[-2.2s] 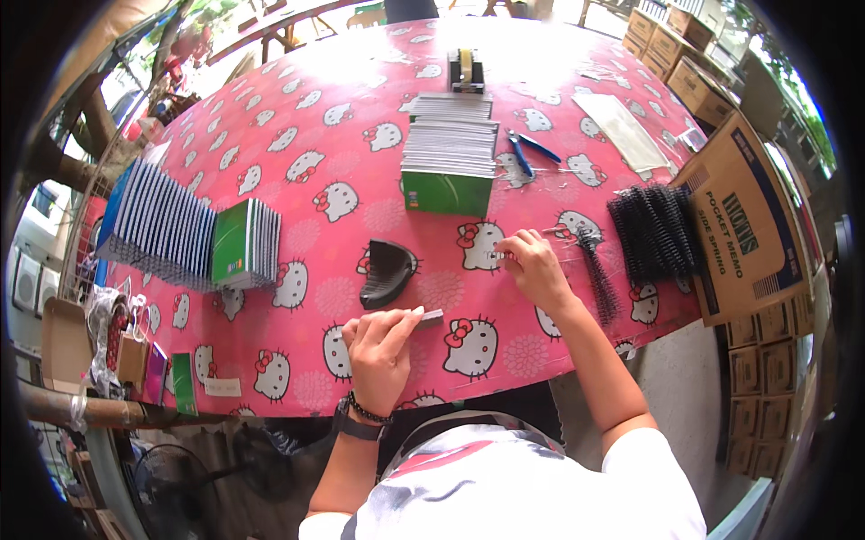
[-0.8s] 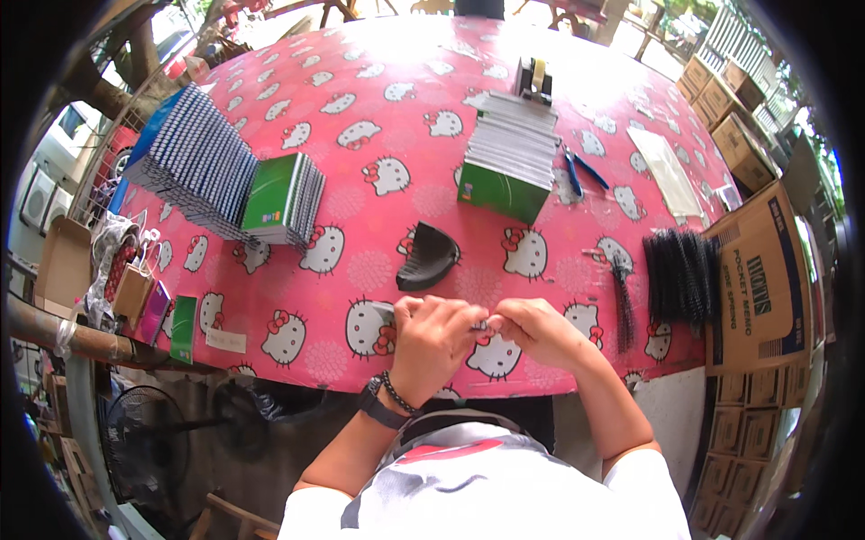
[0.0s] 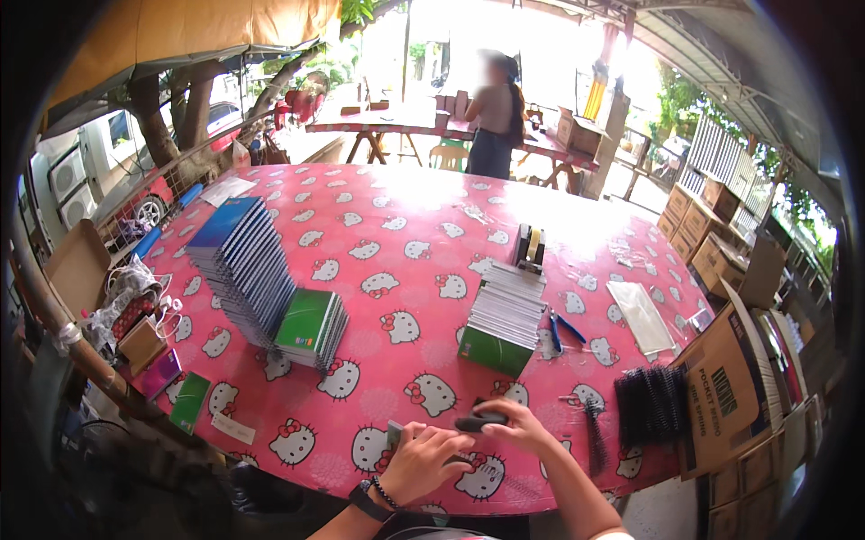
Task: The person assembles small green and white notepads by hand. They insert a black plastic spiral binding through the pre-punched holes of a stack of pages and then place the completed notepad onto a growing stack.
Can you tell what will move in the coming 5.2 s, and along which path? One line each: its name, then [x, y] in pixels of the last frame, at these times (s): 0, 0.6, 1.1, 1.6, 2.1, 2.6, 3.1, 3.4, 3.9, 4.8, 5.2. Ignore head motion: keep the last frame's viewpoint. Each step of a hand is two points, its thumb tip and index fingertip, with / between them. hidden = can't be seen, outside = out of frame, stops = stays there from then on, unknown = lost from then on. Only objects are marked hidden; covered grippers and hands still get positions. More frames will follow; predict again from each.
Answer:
green pocket notepad: [426, 445] [417, 451] [426, 439] [444, 428] [443, 452] [433, 456] [429, 453] [438, 453] [445, 460] [448, 454] [424, 429]
black curved rubber piece: [481, 420] [484, 444] [495, 435] [515, 419] [505, 424] [504, 461] [488, 463] [476, 443] [466, 431] [477, 430] [473, 419]
black spiral binding coil: hidden hidden hidden [522, 444] [518, 467] [505, 483] [504, 486] [494, 474] [450, 450] [450, 446] [448, 439]
left hand: [466, 460]/[462, 451] [454, 465]/[445, 441] [444, 454]/[449, 433] [460, 413]/[463, 409] [465, 464]/[470, 452] [448, 470]/[438, 458] [449, 468]/[445, 453] [455, 465]/[451, 422] [416, 443]/[416, 428] [410, 442]/[418, 426] [386, 417]/[387, 408]
right hand: [481, 433]/[476, 410] [494, 451]/[475, 439] [514, 437]/[487, 427] [545, 414]/[511, 409] [536, 421]/[500, 416] [522, 466]/[492, 457] [512, 470]/[485, 462] [484, 454]/[475, 443] [471, 439]/[468, 433] [462, 438]/[472, 403] [410, 429]/[412, 414]

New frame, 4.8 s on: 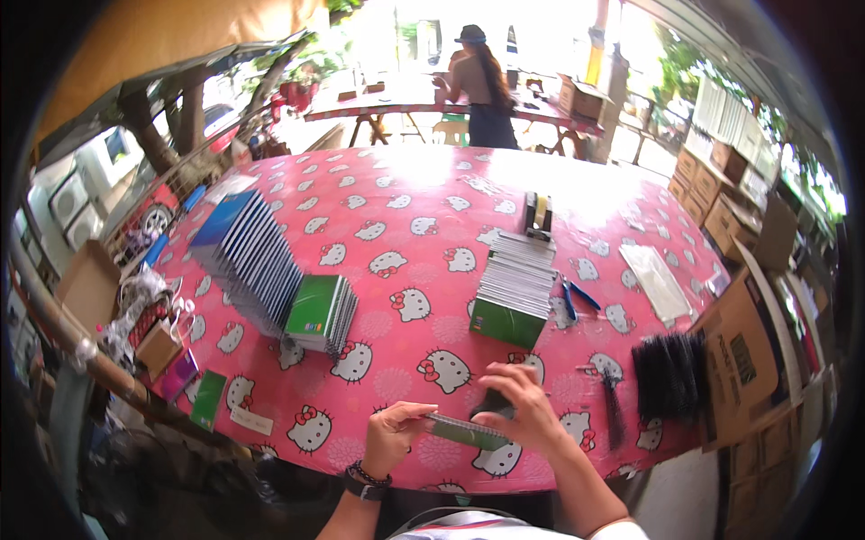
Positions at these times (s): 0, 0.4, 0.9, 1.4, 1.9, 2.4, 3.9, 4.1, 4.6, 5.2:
green pocket notepad: [464, 432] [451, 411] [483, 422] [454, 411] [309, 298] [319, 300] stops
green pocket notepad: [507, 324] [507, 324] [507, 324] [507, 324] [507, 324] [507, 324] [480, 404] stops
black curved rubber piece: [493, 405] [550, 369] stops
black spiral binding coil: [466, 424] [463, 416] [458, 405] [453, 393] [319, 305] [339, 305] hidden hidden hidden hidden
black spiral binding coil: hidden hidden hidden hidden hidden hidden [636, 377] [553, 410] [543, 411] [540, 413]
left hand: [426, 422]/[432, 405] [399, 398]/[400, 389] [426, 409]/[431, 399] [409, 377]/[406, 371] [320, 255]/[320, 255] [470, 300]/[478, 278] [481, 409]/[488, 400] stops
right hand: [477, 414]/[486, 378] [424, 409]/[424, 393] [446, 418]/[458, 404] [459, 415]/[482, 359] [516, 412]/[515, 401] [517, 416]/[516, 405] [628, 371]/[632, 358] [544, 415]/[537, 400] [530, 418]/[531, 405] [530, 419]/[528, 408]

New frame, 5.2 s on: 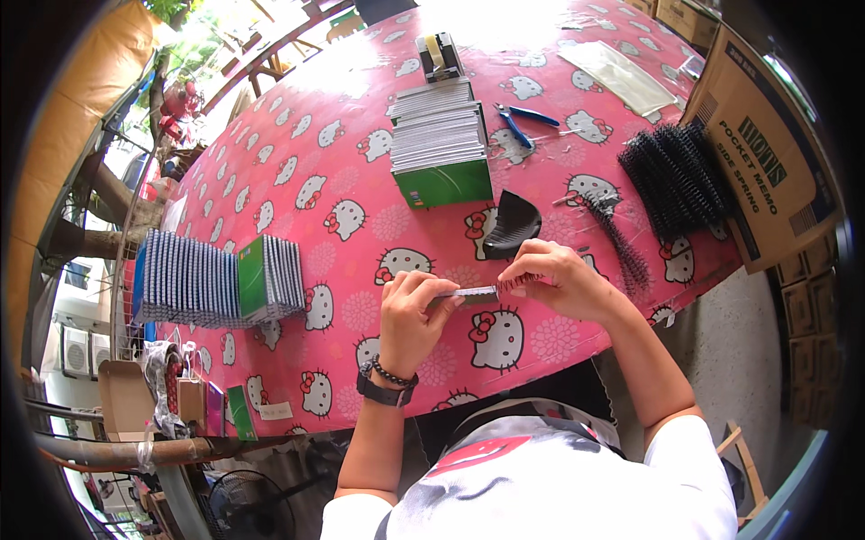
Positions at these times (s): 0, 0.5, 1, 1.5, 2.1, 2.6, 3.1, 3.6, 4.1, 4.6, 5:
green pocket notepad: [447, 296] [446, 297] [448, 301] [450, 298] [443, 304] [449, 303] [445, 306] [458, 313] [455, 306] [434, 332] [423, 328]
black curved rubber piece: [512, 224] [512, 224] [512, 224] [505, 233] [503, 298] [480, 279] [465, 282] [460, 271] [477, 244] stops
black spiral binding coil: [524, 282] [528, 285] [535, 296] [538, 299] [537, 320] [497, 310] [459, 311] [463, 309] [456, 287] [440, 305] [345, 279]
left hand: [458, 298]/[452, 290] [476, 305]/[474, 284] [498, 304]/[491, 293] [503, 302]/[494, 291] [474, 313]/[466, 285] [459, 309]/[430, 254] [410, 297]/[400, 278] [419, 304]/[412, 282] [428, 295]/[424, 273] [418, 319]/[417, 310] [403, 302]/[394, 291]
right hand: [515, 293]/[506, 281] [516, 289]/[522, 266] [515, 281]/[521, 274] [507, 265]/[505, 221] [512, 304]/[494, 289] [470, 291]/[473, 276] [467, 292]/[458, 279] [455, 280]/[457, 262] [445, 308]/[433, 272] [427, 317]/[429, 299] [416, 313]/[409, 289]

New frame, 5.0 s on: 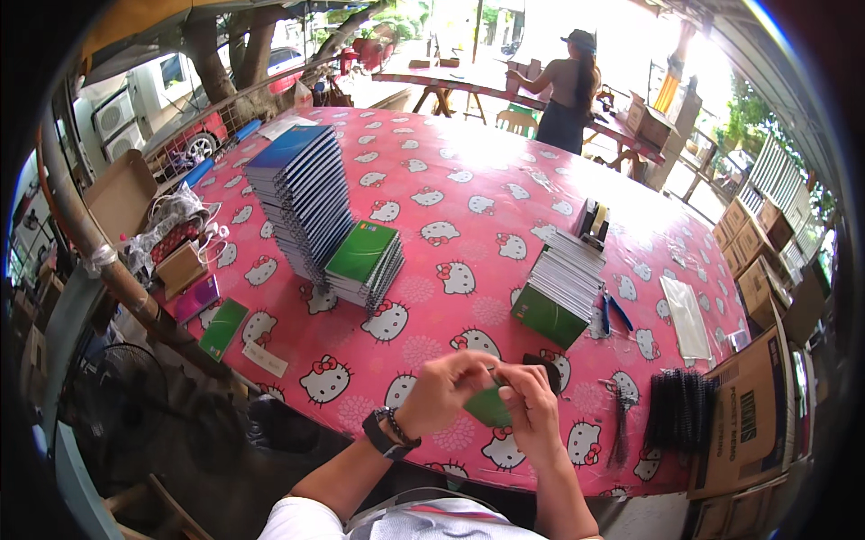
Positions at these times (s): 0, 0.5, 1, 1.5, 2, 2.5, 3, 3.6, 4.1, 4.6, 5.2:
green pocket notepad: [492, 401] [361, 248] stops
green pocket notepad: [547, 317] [547, 317] [547, 317] [503, 352] [484, 394] [483, 397] [475, 386] [477, 386] [478, 388] [480, 388] [474, 396]
black spiral binding coil: [444, 322] [384, 256] [375, 260] hidden hidden hidden hidden hidden hidden hidden hidden
black spiral binding coil: hidden hidden hidden hidden hidden hidden [630, 404] [649, 393] [544, 404] [543, 409] [547, 434]
left hand: [486, 374]/[486, 361] [329, 261]/[323, 251] [330, 280]/[314, 257] [455, 357]/[437, 315] [471, 387]/[473, 355] [486, 405]/[511, 395] [481, 394]/[504, 386] [488, 394]/[505, 387] [494, 398]/[504, 387] [497, 399]/[505, 388] [516, 420]/[515, 409]
right hand: [501, 388]/[507, 369] [526, 404]/[546, 371] [568, 329]/[577, 316] [517, 358]/[518, 351] [508, 380]/[511, 372] [613, 407]/[628, 401] [629, 395]/[636, 392] [648, 392]/[650, 382] [531, 406]/[532, 391] [525, 414]/[524, 394] [541, 413]/[548, 369]

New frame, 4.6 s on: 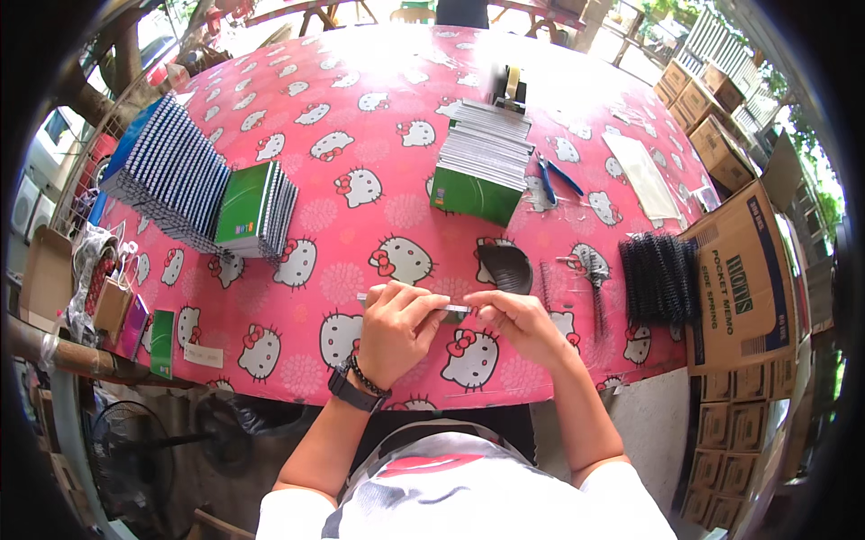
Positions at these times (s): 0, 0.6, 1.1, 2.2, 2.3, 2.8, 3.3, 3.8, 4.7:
green pocket notepad: [416, 306] [414, 317] [416, 318] [414, 321] [410, 322] [409, 314] [412, 319] [427, 319] [438, 342]
black curved rubber piece: [507, 269] [501, 278] [488, 276] [455, 317] [451, 312] [443, 306] [425, 281] [451, 267] [451, 267]
black spiral binding coil: [497, 312] [510, 341] [508, 356] [465, 338] [446, 333] [425, 323] [417, 320] [428, 304] hidden
left hand: [439, 314]/[443, 300] [470, 332]/[464, 319] [467, 335]/[463, 319] [434, 331]/[420, 282] [431, 333]/[416, 280] [372, 301]/[367, 278] [375, 298]/[372, 270] [391, 305]/[395, 287] [425, 318]/[430, 310]
right hand: [477, 323]/[470, 300] [501, 312]/[494, 260] [484, 310]/[484, 260] [469, 322]/[449, 305] [457, 330]/[441, 312] [442, 323]/[430, 296] [425, 306]/[418, 284] [428, 314]/[430, 274] [430, 317]/[442, 302]

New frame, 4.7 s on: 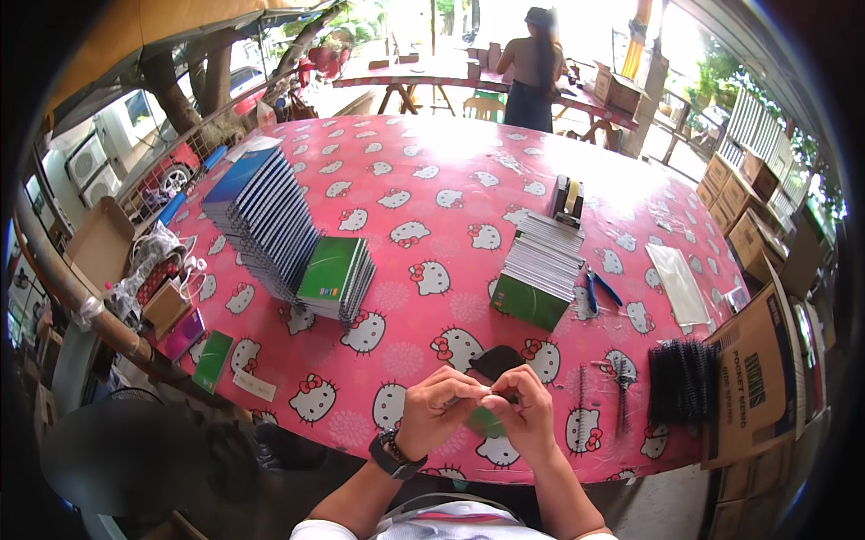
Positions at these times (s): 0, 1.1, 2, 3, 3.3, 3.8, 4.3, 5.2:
green pocket notepad: [488, 416] [461, 357] [335, 261] [342, 262] stops
green pocket notepad: [528, 302] [528, 302] [528, 302] [528, 302] [527, 294] [497, 356] [508, 358] [501, 361]
black curved rubber piece: [497, 363] [496, 362] [530, 364] [603, 293] [613, 292] stops
black spiral binding coil: hidden [427, 364] [352, 262] hidden hidden hidden hidden hidden
black spiral binding coil: [581, 398] [581, 398] [581, 398] [581, 398] [581, 398] [581, 398] [581, 398] [557, 390]
left hand: [477, 396]/[483, 391] [373, 340]/[381, 331] [318, 243]/[312, 248] [347, 284]/[314, 229] [358, 269]/[319, 207] [485, 358]/[484, 324] [495, 361]/[518, 342] [509, 366]/[521, 363]
right hand: [482, 396]/[494, 385] [470, 420]/[482, 373] [534, 389]/[540, 374] [589, 313]/[601, 299] [547, 294]/[552, 283] [524, 346]/[526, 347] [527, 343]/[527, 343] [536, 390]/[534, 376]

